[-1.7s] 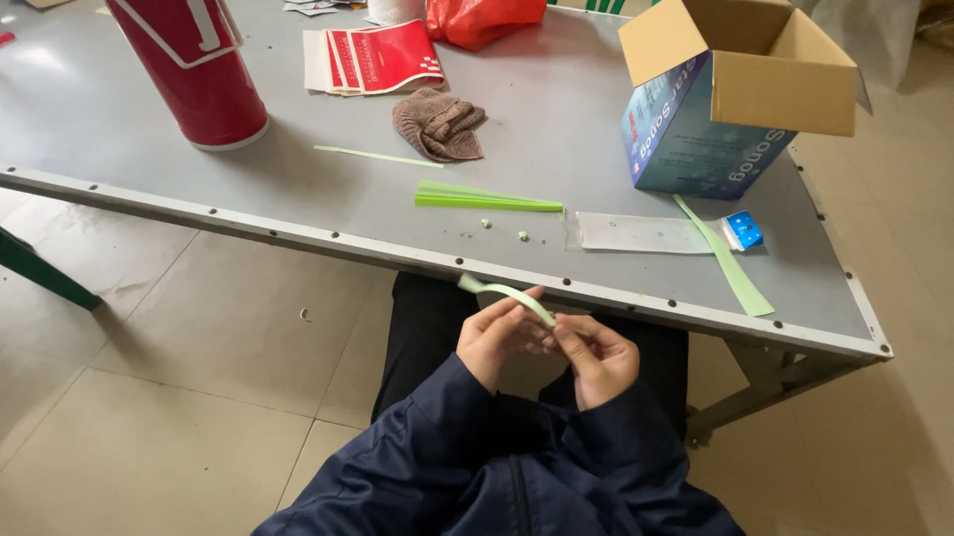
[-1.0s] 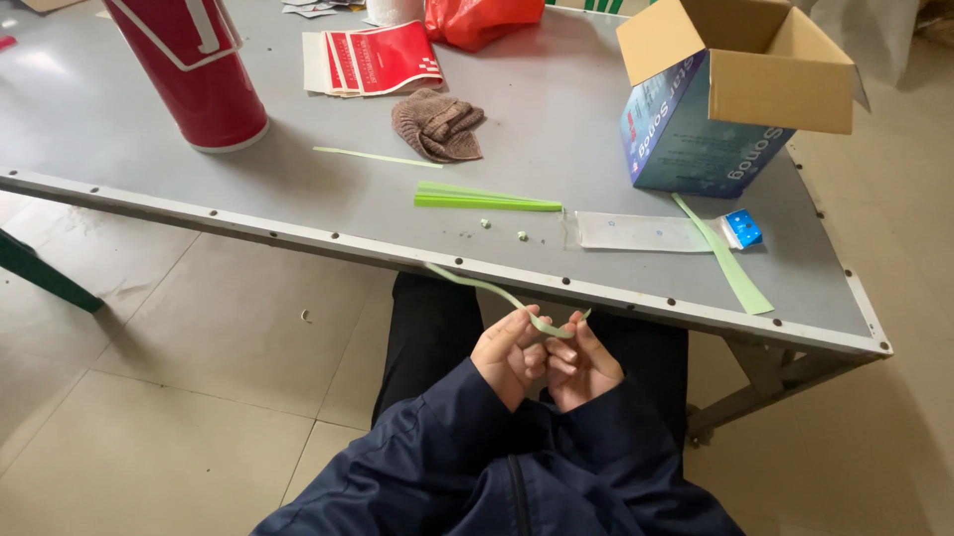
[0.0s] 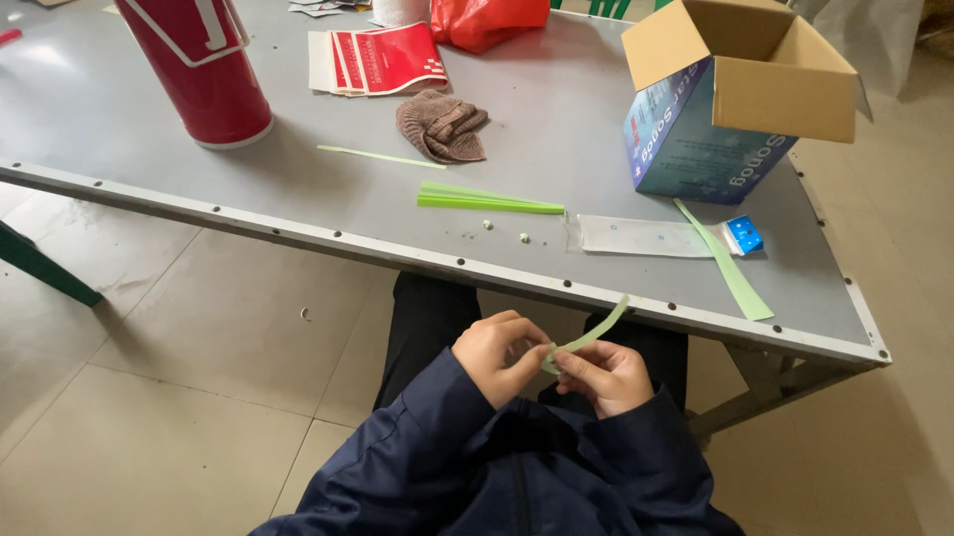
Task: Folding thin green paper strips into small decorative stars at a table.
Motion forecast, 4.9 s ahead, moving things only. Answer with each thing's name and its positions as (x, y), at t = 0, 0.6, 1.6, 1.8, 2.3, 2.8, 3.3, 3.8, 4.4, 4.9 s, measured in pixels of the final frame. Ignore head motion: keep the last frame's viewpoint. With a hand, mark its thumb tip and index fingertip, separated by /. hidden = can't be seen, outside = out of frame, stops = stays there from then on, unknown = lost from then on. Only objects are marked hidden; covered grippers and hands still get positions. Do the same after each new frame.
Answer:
pale green paper strip: (578, 344) (578, 344) (585, 342) (584, 343) (587, 339) (569, 344) (580, 344) (588, 347) (591, 348) (597, 350)
right hand: (552, 356)/(560, 353) (556, 356)/(563, 349) (563, 355)/(569, 347) (568, 352)/(569, 348) (572, 348)/(574, 344) (562, 360)/(564, 348) stops

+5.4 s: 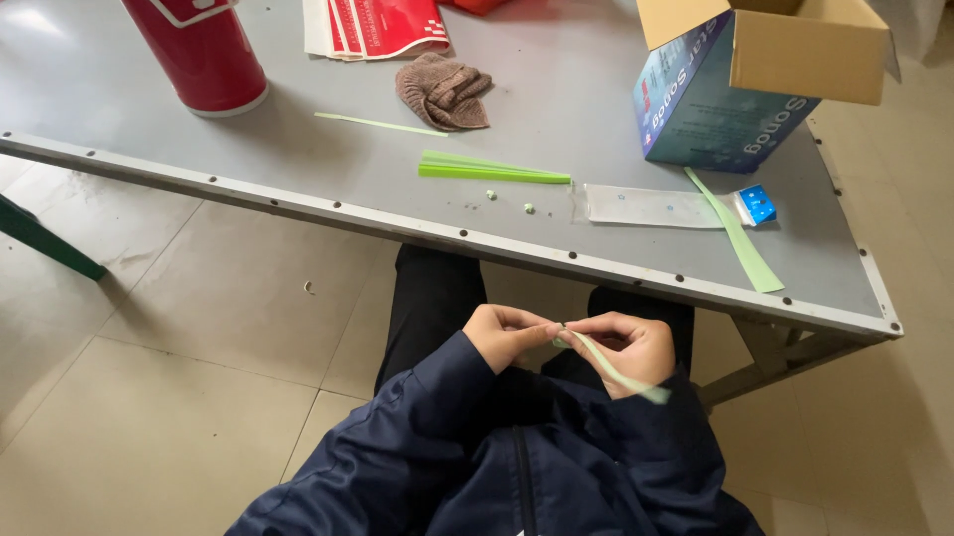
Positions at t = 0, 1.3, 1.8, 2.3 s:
left hand: (559, 337)/(556, 331) (562, 345)/(558, 336) (560, 357)/(557, 346) (561, 356)/(556, 346)

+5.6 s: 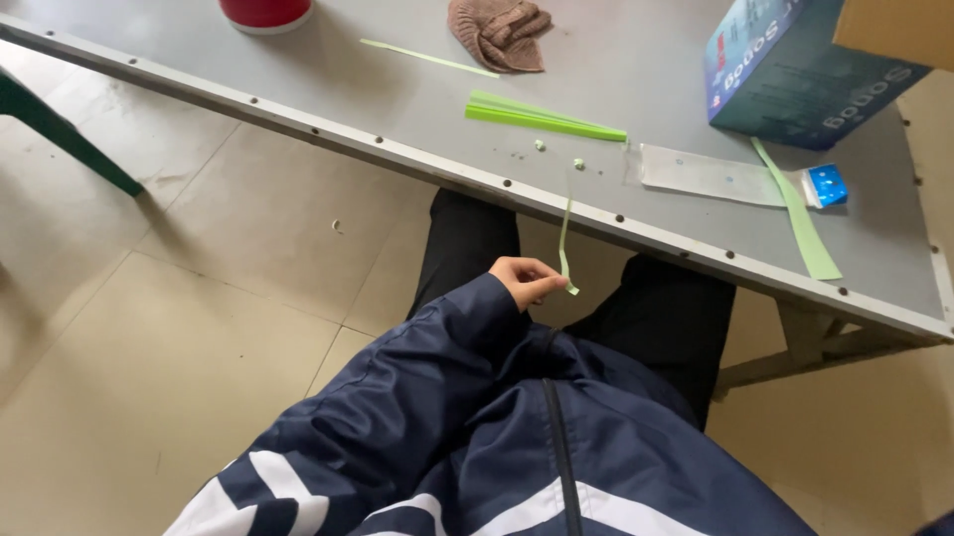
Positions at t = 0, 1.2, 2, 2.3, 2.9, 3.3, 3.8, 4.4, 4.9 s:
pale green paper strip: (563, 250) (556, 247) (527, 183) (518, 201) (561, 320) (581, 296) (559, 281) (555, 283) (551, 284)
left hand: (567, 284)/(560, 276) (558, 282)/(553, 276) (533, 212)/(538, 213) (517, 213)/(521, 214) (558, 327)/(551, 320) (563, 330)/(557, 323) (563, 306)/(560, 299) (553, 299)/(552, 294) (550, 296)/(549, 295)

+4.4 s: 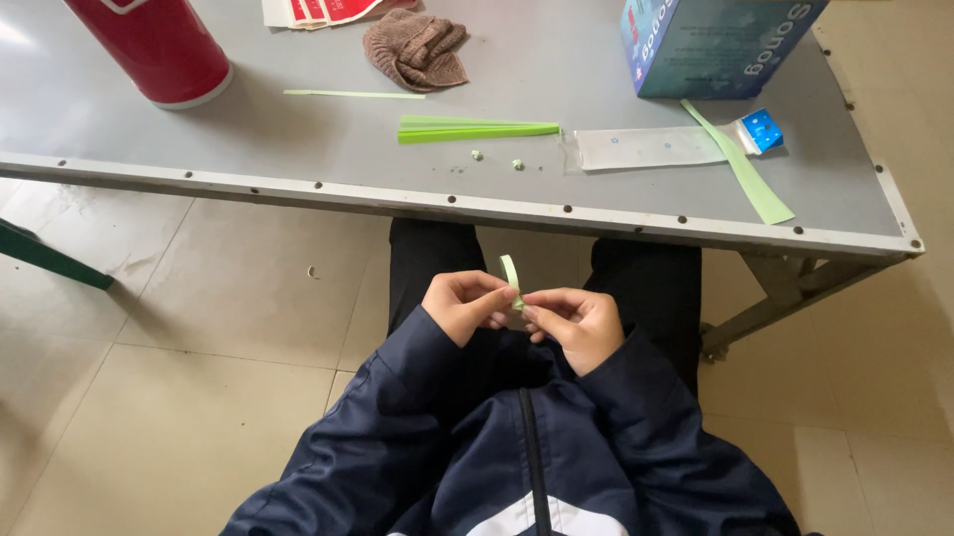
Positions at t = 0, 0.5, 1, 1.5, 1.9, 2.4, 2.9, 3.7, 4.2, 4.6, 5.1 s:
pale green paper strip: (513, 278) (509, 281) (515, 278) (516, 286) (518, 285) (519, 284) (529, 295) (561, 358) stops
left hand: (514, 295)/(513, 290) (510, 293)/(511, 291) (521, 299)/(516, 293) (521, 301)/(520, 299) (525, 307)/(521, 301) (530, 308)/(524, 297) (537, 320)/(532, 300) (522, 306)/(526, 288) (520, 307)/(530, 299) (517, 298)/(517, 293) (516, 300)/(520, 294)
right hand: (524, 310)/(526, 298) (522, 313)/(523, 300) (527, 310)/(526, 297) (538, 303)/(528, 293) (528, 319)/(527, 298) (527, 317)/(531, 304) (531, 320)/(536, 315) (522, 307)/(540, 304) (516, 312)/(532, 313) (524, 314)/(528, 309) (522, 317)/(524, 312)

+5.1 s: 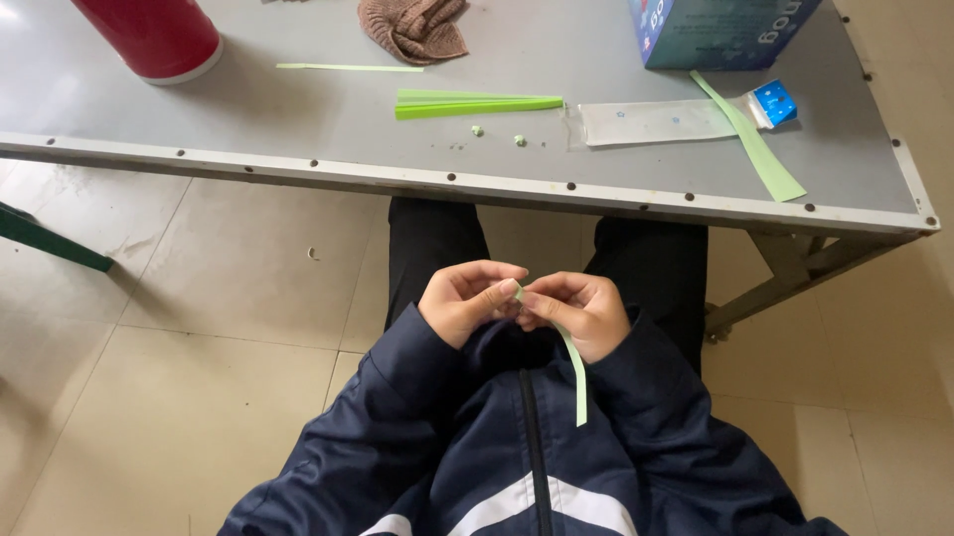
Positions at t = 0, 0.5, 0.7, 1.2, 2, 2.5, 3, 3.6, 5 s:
pale green paper strip: (568, 339) (570, 349) (568, 353) (518, 288) (526, 286) (523, 288) (521, 298) (521, 284) (525, 286)
right hand: (524, 298)/(526, 293) (522, 298)/(540, 294) (518, 299)/(535, 291) (529, 290)/(534, 283) (531, 284)/(542, 281) (534, 285)/(538, 279) (526, 298)/(535, 286) (530, 286)/(536, 280) (536, 281)/(542, 277)

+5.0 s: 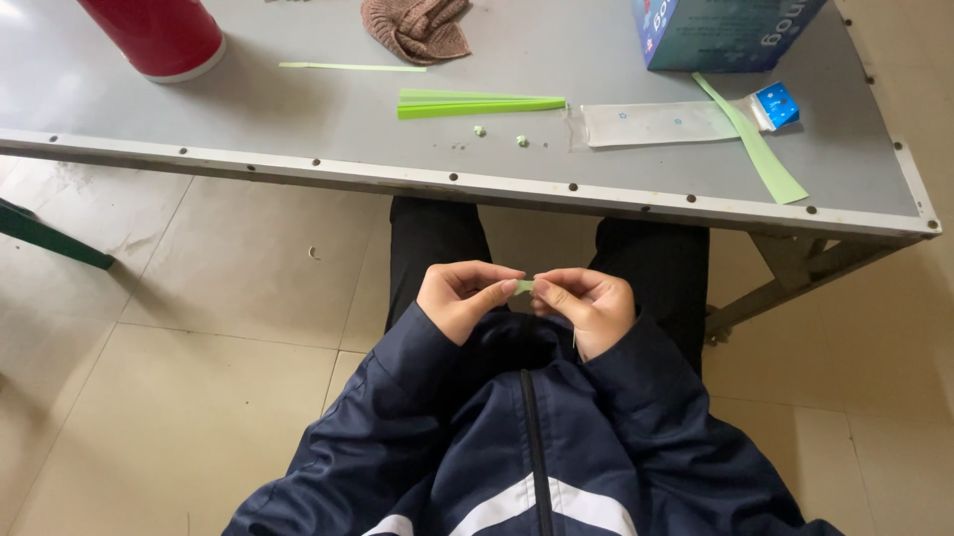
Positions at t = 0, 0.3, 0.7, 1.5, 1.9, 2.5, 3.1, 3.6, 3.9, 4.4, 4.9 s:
left hand: (519, 284)/(517, 271) (521, 287)/(526, 277) (525, 290)/(529, 271) (527, 276)/(532, 272) (532, 289)/(528, 265) (523, 287)/(524, 267) (529, 292)/(539, 276) (520, 276)/(525, 268) (519, 271)/(523, 264) (529, 281)/(538, 277) (523, 283)/(522, 265)

